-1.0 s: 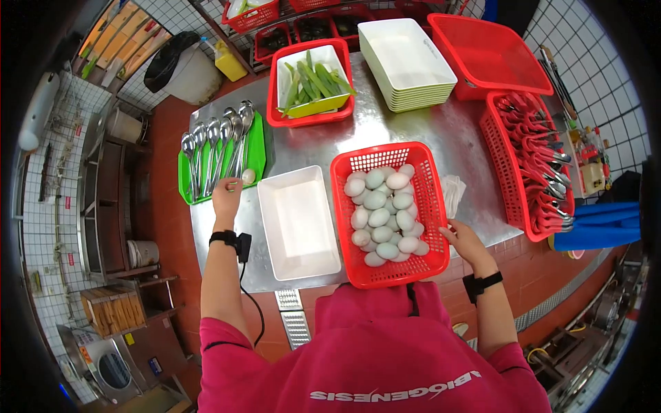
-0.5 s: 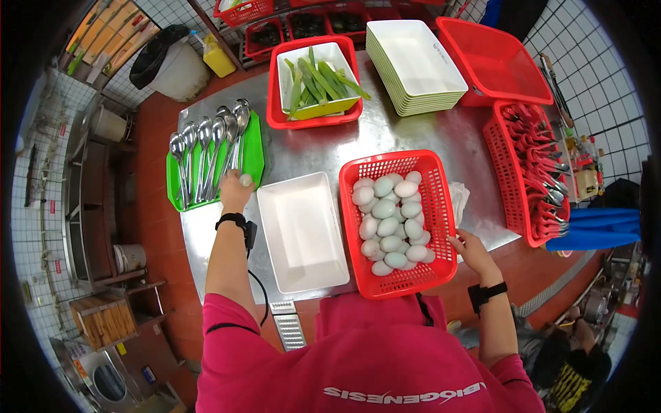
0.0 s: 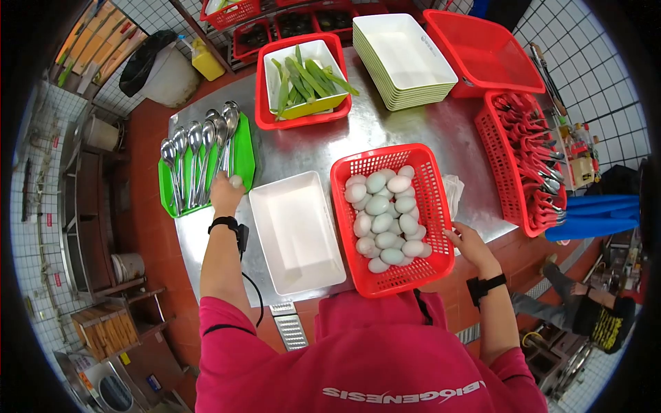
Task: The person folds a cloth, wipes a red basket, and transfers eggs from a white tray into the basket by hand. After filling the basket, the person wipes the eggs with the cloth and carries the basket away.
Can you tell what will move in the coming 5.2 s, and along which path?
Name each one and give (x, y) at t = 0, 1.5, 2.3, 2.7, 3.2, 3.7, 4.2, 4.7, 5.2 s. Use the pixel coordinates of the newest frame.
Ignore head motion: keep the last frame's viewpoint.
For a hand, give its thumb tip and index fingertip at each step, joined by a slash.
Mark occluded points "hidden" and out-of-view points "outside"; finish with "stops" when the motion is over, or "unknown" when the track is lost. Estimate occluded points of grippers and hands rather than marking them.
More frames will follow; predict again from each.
white cloth: (452, 194) (452, 194) (468, 209) (499, 257) (494, 259) (491, 258) (488, 252) (475, 222) (463, 204)
off-white stained egg: (236, 182) (374, 255) (386, 265) (392, 271) (392, 271) (392, 271) (392, 271) (392, 271) (383, 272)
left hand: (240, 185)/(227, 173) (380, 268)/(389, 254) (414, 267)/(419, 244) (494, 265)/(514, 252) (488, 260)/(497, 246) (487, 267)/(508, 262) (486, 254)/(494, 245) (408, 220)/(406, 203) (352, 264)/(342, 259)
right hand: (445, 231)/(448, 225) (446, 229)/(445, 225) (472, 215)/(475, 205) (502, 262)/(496, 249) (500, 264)/(495, 254) (497, 259)/(490, 252) (498, 254)/(491, 248) (491, 233)/(486, 228) (450, 227)/(450, 219)

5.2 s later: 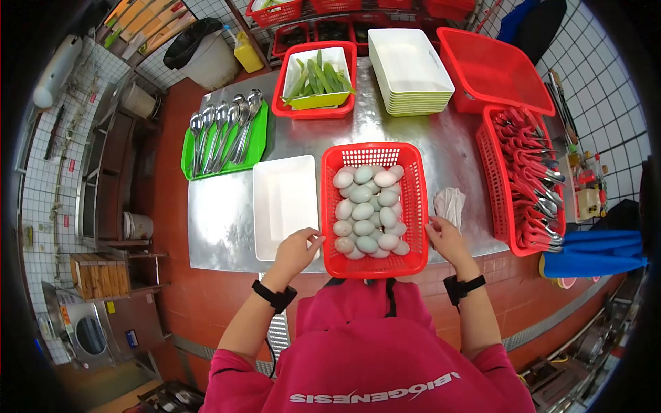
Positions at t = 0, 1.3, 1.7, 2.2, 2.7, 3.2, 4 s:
red basket of eggs: (373, 211) (364, 227) (331, 250) (196, 302) (145, 310) (115, 270) (99, 196)
off-white stained egg: (344, 245) (331, 265) (307, 301) (198, 340) (149, 340) (118, 296) (95, 217)
left hand: (323, 238)/(317, 234) (329, 260)/(323, 247) (303, 293)/(297, 278) (211, 330)/(205, 320) unknown
right hand: (427, 226)/(430, 220) (425, 256)/(434, 245) (409, 257)/(415, 243) (268, 294)/(273, 281) (182, 303)/(185, 291) (143, 265)/(147, 256) (125, 199)/(127, 192)

